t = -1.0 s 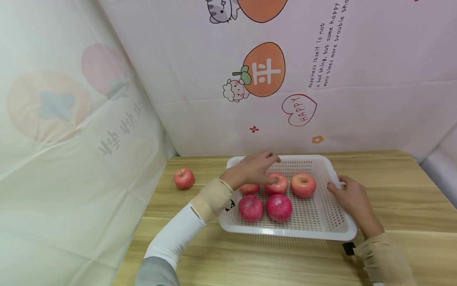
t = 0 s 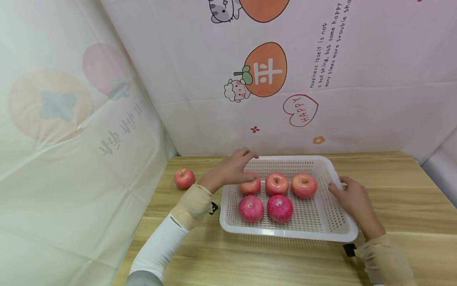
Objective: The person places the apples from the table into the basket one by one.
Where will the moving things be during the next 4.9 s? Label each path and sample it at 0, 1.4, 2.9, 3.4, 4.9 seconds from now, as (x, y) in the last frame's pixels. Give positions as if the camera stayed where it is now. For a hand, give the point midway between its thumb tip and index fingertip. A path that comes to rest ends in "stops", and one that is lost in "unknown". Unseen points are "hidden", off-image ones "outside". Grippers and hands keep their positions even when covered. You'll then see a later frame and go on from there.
left hand: (262, 168) (233, 161) (209, 163) (204, 165) (197, 173)

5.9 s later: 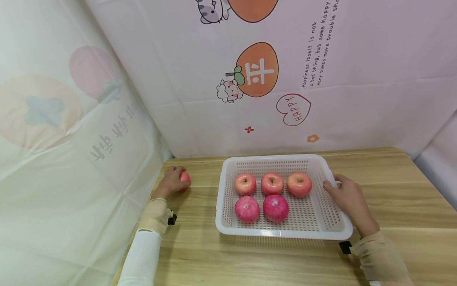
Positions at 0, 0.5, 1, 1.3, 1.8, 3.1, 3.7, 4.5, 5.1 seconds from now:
small red apple: (182, 180) (182, 180) (182, 179) (183, 176) (186, 173) (194, 169) (198, 169) (206, 169) (211, 169)
left hand: (191, 177) (191, 177) (192, 176) (192, 174) (195, 170) (204, 168) (208, 169) (216, 169) (220, 169)

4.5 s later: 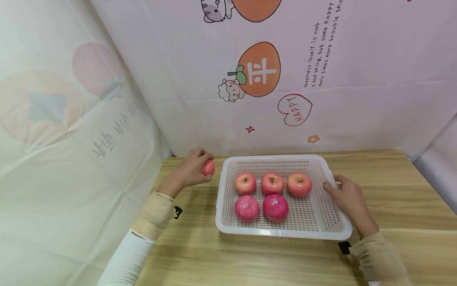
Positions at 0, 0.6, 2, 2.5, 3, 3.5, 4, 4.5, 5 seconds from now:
small red apple: (206, 168) (212, 167) (224, 170) (228, 171) (234, 171) (242, 171) (249, 172) (260, 173) (272, 172)
left hand: (216, 168) (221, 168) (234, 171) (238, 172) (245, 173) (251, 173) (259, 174) (269, 174) (282, 173)

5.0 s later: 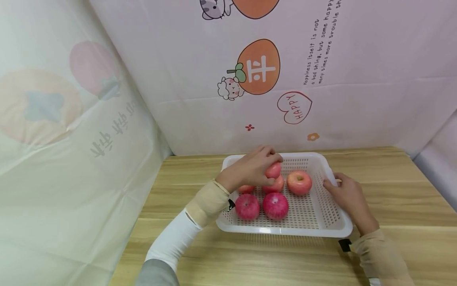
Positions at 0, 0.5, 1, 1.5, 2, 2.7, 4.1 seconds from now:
small red apple: (272, 170) (285, 173) (298, 181) (307, 191) (313, 202) (316, 210) hidden
left hand: (282, 171) (295, 175) (308, 184) (317, 195) (324, 206) (325, 212) unknown

